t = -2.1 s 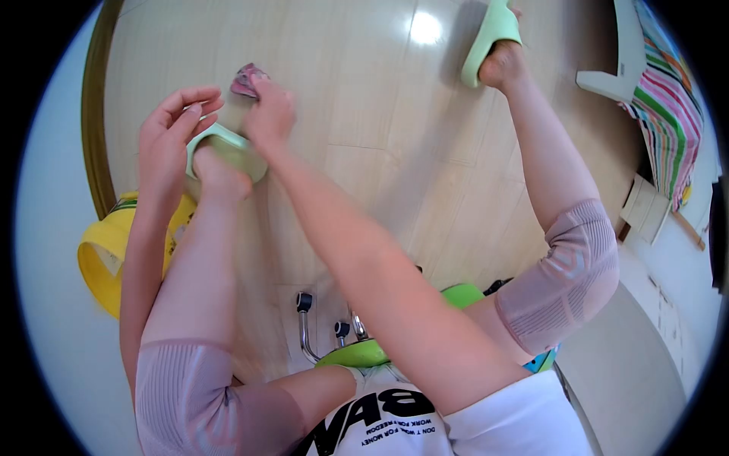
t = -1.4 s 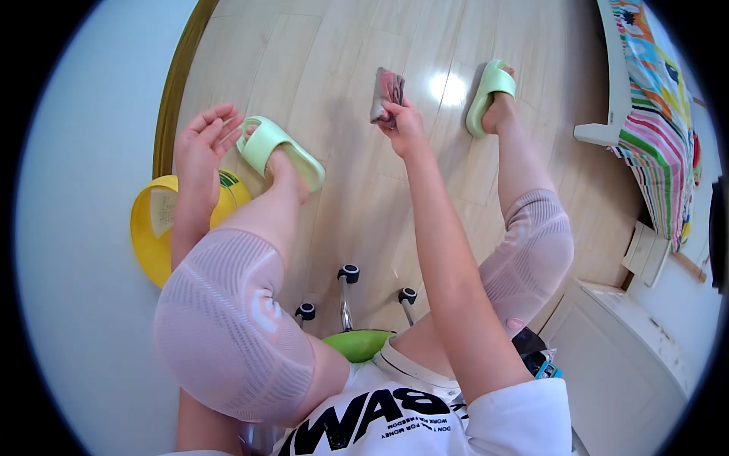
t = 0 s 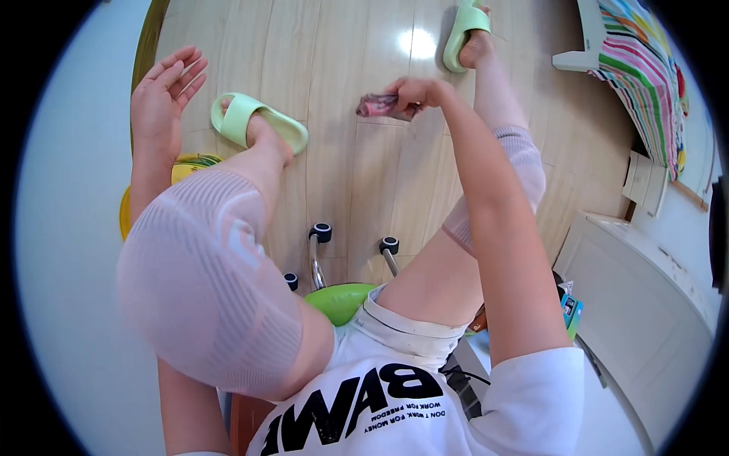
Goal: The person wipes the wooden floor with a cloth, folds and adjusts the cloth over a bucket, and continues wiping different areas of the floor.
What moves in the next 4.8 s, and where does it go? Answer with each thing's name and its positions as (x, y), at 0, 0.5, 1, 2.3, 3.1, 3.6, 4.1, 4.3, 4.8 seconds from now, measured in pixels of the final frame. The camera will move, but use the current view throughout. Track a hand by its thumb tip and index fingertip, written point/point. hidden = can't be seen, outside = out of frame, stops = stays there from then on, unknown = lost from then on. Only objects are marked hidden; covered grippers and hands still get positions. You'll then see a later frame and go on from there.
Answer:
pink and grey cloth: (383, 107) (350, 34) (72, 283) (100, 229) (102, 256) (100, 251) (118, 268) (122, 273) (130, 279)
left hand: (178, 61)/(191, 50) (102, 121)/(119, 93) (75, 317)/(77, 293) (101, 298)/(112, 291) (124, 246)/(134, 248) (143, 235)/(136, 229) (106, 274)/(107, 269) (108, 272)/(111, 264) (96, 280)/(93, 267)
right hand: (398, 113)/(383, 109) (370, 36)/(347, 28) (75, 283)/(68, 269) (106, 238)/(98, 220) (116, 265)/(100, 256) (111, 263)/(97, 248) (125, 274)/(112, 266) (128, 276)/(116, 266) (135, 277)/(126, 271)

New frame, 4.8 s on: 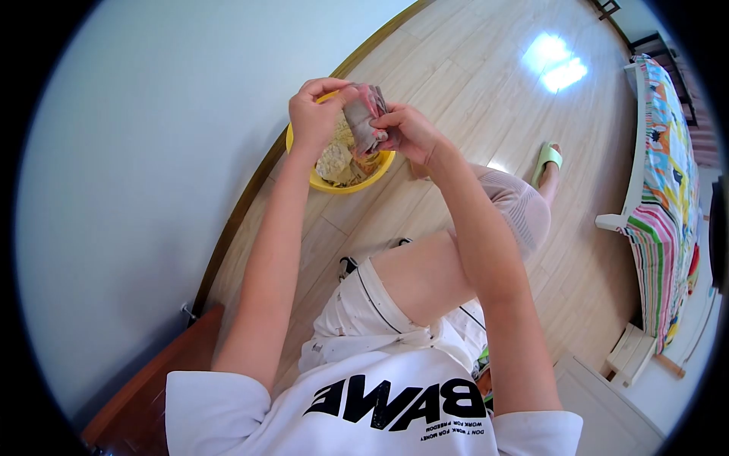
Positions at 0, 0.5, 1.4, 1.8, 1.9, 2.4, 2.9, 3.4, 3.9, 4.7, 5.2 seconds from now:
pink and grey cloth: (366, 117) (369, 118) (382, 105) (373, 105) (367, 105) (378, 106) (374, 111) (385, 112) (381, 105) (331, 101) (353, 113)
left hand: (347, 88)/(344, 83) (345, 89)/(341, 88) (349, 110)/(340, 104) (345, 112)/(347, 110) (329, 112)/(339, 109) (348, 115)/(338, 105) (330, 94)/(328, 96) (374, 118)/(368, 113) (371, 129)/(370, 119) (294, 81)/(308, 84) (310, 84)/(305, 81)
right hand: (374, 120)/(364, 113) (379, 122)/(370, 114) (387, 109)/(378, 104) (394, 101)/(379, 100) (394, 100)/(379, 99) (404, 98)/(387, 91) (400, 100)/(383, 93) (399, 104)/(384, 100) (378, 109)/(374, 103) (375, 118)/(378, 99) (374, 100)/(361, 104)

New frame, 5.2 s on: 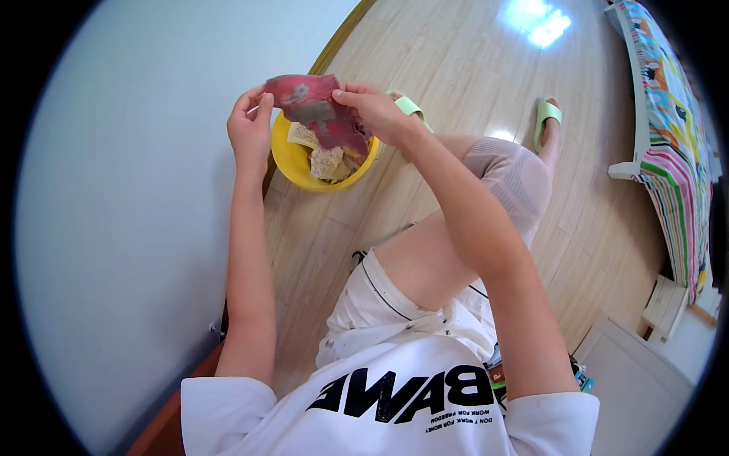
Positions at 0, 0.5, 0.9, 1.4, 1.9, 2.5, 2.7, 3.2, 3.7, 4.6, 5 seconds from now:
pink and grey cloth: (318, 109) (330, 109) (340, 90) (338, 110) (320, 114) (313, 124) (326, 131) (412, 119) (618, 274) (619, 315) (649, 272)
left hand: (269, 93)/(266, 91) (316, 114)/(312, 111) (290, 122)/(284, 122) (326, 112)/(326, 113) (258, 119)/(259, 119) (252, 131)/(257, 128) (261, 119)/(278, 119) (372, 76)/(410, 103) (612, 255)/(613, 223) (631, 303)/(623, 287) (659, 263)/(654, 239)
right hand: (334, 92)/(323, 99) (345, 83)/(331, 86) (360, 70)/(345, 70) (336, 100)/(327, 81) (370, 82)/(364, 70) (359, 88)/(358, 86) (365, 82)/(355, 94) (397, 117)/(396, 93) (657, 293)/(656, 249) (617, 326)/(625, 321) (648, 289)/(650, 280)

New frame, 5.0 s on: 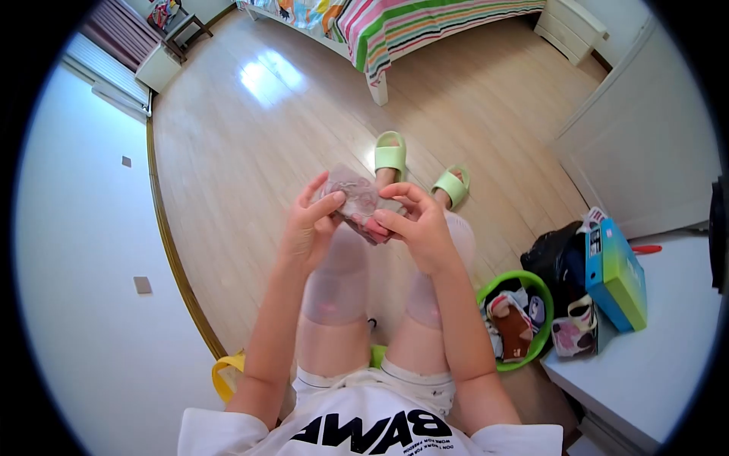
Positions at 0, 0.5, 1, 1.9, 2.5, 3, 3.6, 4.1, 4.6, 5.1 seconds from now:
pink and grey cloth: (358, 204) (412, 58) (497, 10) (580, 12) (599, 25) (605, 26) (603, 27) (611, 32) (618, 39) (622, 39)
white nightstand: (571, 28) (571, 28) (571, 28) (571, 28) (571, 28) (571, 28) (577, 16) (584, 18) (590, 23) (591, 25)
left hand: (337, 193)/(332, 175) (398, 57)/(401, 62) (499, 16)/(492, 15) outside outside outside outside (573, 0)/outside (583, 6)/(579, 2) (584, 7)/(580, 3)
right hand: (380, 213)/(382, 194) (423, 72)/(429, 63) (507, 22)/(513, 18) (582, 10)/(584, 13) (601, 25)/(603, 27) (607, 26)/(609, 28) (602, 29)/(606, 28) (610, 32)/(614, 33) (618, 39)/(622, 40) (621, 40)/(624, 40)

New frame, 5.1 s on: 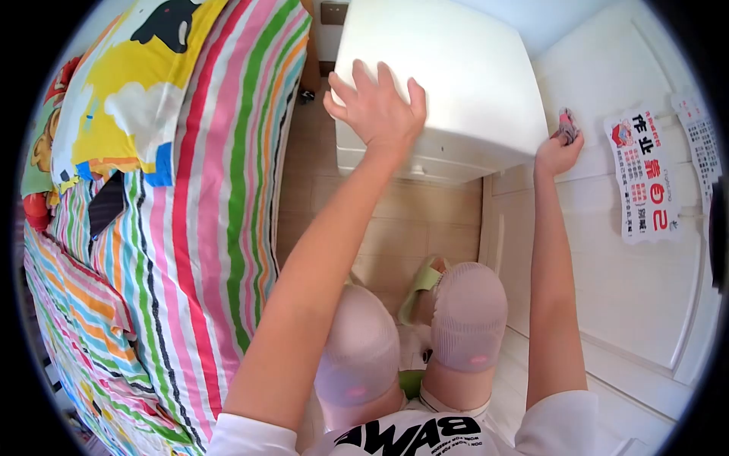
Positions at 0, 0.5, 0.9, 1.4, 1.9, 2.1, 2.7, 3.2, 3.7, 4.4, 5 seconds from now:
pink and grey cloth: (566, 127) (565, 159) (462, 206) (436, 210) (360, 240) (422, 207) (329, 208) (305, 157) (343, 267) (346, 275) (309, 266)
white nightstand: (436, 91) (453, 133) stops
left hand: (410, 85)/(383, 68) (383, 152)/(384, 124) (331, 247)/(324, 233) (347, 251)/(343, 240) (339, 255)/(337, 244) (328, 261)/(327, 251) (321, 243)/(320, 233) (303, 233)/(303, 225) (319, 249)/(320, 246) (311, 276)/(309, 277) (313, 288)/(311, 290)
right hand: (565, 135)/(576, 128) (559, 162)/(568, 159) (463, 214)/(469, 206) (443, 221)/(443, 210) (372, 247)/(364, 241) (424, 219)/(422, 206) (344, 221)/(335, 209) (315, 159)/(310, 154) (356, 266)/(342, 266) (356, 278)/(350, 280) (321, 269)/(313, 268)

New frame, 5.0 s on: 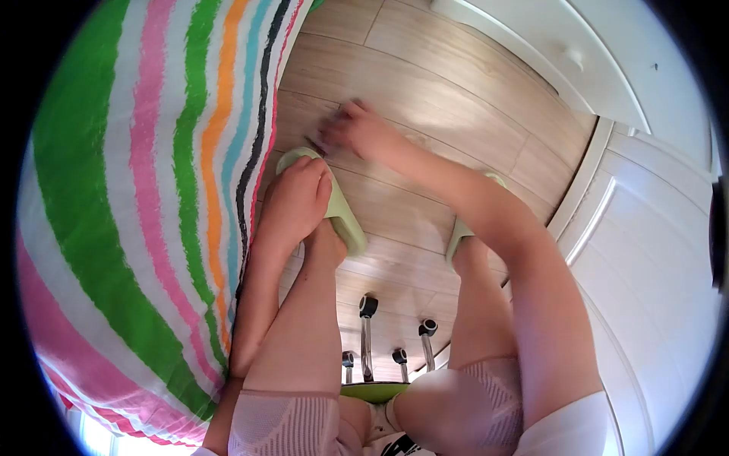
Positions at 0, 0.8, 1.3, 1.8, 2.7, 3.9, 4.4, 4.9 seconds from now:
pink and grey cloth: (323, 132) (403, 162) (562, 122) (438, 159) (522, 110) (438, 172) (545, 336) (522, 321)
left hand: (324, 175)/(320, 177) (388, 166)/(388, 155) (402, 178)/(410, 143) (390, 197)/(409, 145) (387, 199)/(404, 147) (411, 227)/(429, 196) (379, 420)/(389, 416) (369, 364)/(371, 351)
right hand: (343, 141)/(328, 136) (420, 180)/(404, 175) (561, 129)/(564, 116) (457, 170)/(448, 152) (530, 126)/(524, 110) (455, 182)/(443, 170) (549, 346)/(554, 327) (523, 332)/(526, 309)

